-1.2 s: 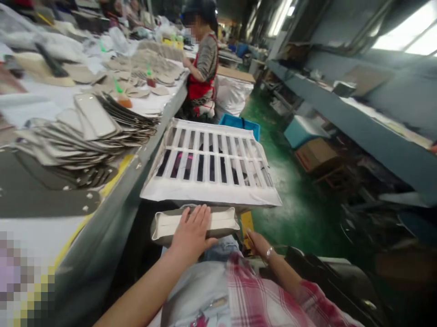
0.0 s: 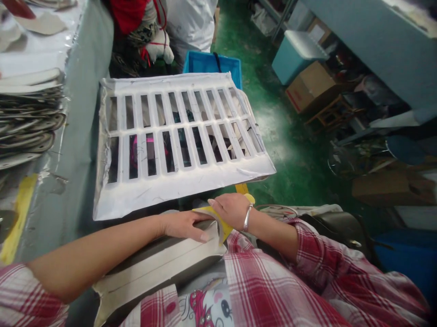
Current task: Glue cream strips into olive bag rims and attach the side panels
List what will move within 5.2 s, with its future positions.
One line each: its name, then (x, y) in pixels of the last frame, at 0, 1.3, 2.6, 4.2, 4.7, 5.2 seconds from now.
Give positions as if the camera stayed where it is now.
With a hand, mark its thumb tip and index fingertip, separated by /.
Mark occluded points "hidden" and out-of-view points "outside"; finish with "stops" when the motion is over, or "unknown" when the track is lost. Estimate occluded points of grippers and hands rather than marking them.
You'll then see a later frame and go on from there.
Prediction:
olive bag with cream strip: (158, 270) (160, 269) (176, 269) (176, 278) (168, 274) (172, 277)
yellow forked scraper: (223, 218) (226, 207) (237, 220) (243, 232) (245, 241) (248, 252)
left hand: (209, 239)/(220, 218) (202, 220)/(203, 235) (220, 229)/(223, 227) (221, 234)/(215, 217) (225, 254)/(218, 216) (218, 250)/(226, 218)
right hand: (209, 201)/(218, 210) (198, 211)/(209, 212) (209, 221)/(218, 222) (243, 222)/(238, 241) unknown

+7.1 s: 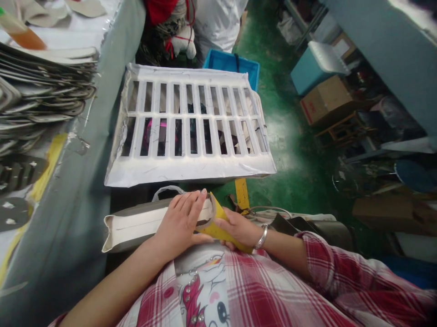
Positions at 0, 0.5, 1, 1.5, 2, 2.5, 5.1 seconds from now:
olive bag with cream strip: (157, 223) (154, 225) (159, 228) (156, 227) (160, 225) hidden (169, 223)
yellow forked scraper: (224, 227) (220, 229) (245, 195) (235, 183) (225, 171) (217, 166) (116, 204)
left hand: (211, 238)/(206, 193) (203, 231)/(201, 191) (205, 223)/(198, 198) (208, 225)/(202, 197) (97, 260)/(93, 243) unknown
right hand: (213, 219)/(216, 222) (210, 219)/(215, 221) (235, 195)/(230, 189) unknown

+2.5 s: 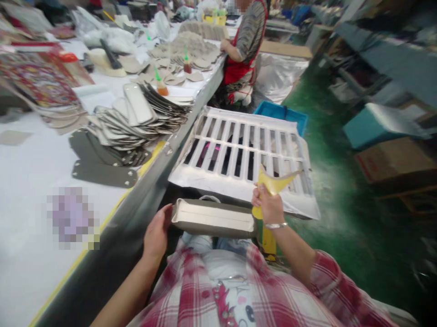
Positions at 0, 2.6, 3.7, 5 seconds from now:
yellow forked scraper: (270, 188) (185, 195) (229, 215) (238, 253)
right hand: (257, 183)/(253, 186) (165, 202)/(177, 202) (216, 193)/(224, 207) (242, 252)/(240, 244)

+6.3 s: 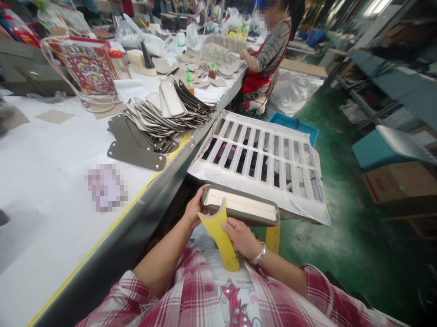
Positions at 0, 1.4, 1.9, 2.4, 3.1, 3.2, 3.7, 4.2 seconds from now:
olive bag with cream strip: (240, 206) (244, 202) (247, 200) (245, 203) (245, 206) (243, 207) (247, 208) (248, 208)
yellow forked scraper: (221, 236) (203, 225) (212, 218) (211, 220) (236, 229) (241, 227) (243, 224) (247, 226)
left hand: (205, 187)/(211, 183) (200, 179)/(213, 182) (209, 180)/(215, 183) (219, 186)/(215, 179) (201, 180)/(208, 182) (205, 187)/(208, 186) (212, 193)/(211, 186) (214, 195)/(215, 186)
right hand: (221, 220)/(222, 227) (207, 214)/(208, 234) (215, 207)/(218, 231) (210, 213)/(217, 229) (235, 220)/(240, 241) (244, 221)/(248, 241) (244, 217)/(249, 240) (249, 220)/(253, 244)

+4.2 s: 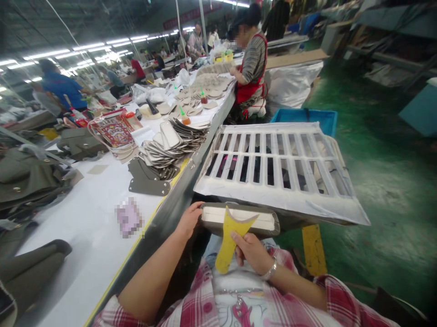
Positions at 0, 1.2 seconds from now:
left hand: (203, 212)/(206, 204) (197, 218)/(199, 204)

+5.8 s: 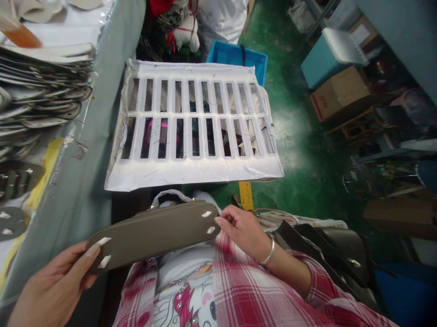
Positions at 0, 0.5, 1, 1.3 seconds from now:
right hand: (218, 219)/(221, 223) (215, 218)/(221, 223) (213, 219)/(220, 226) (208, 219)/(218, 224)

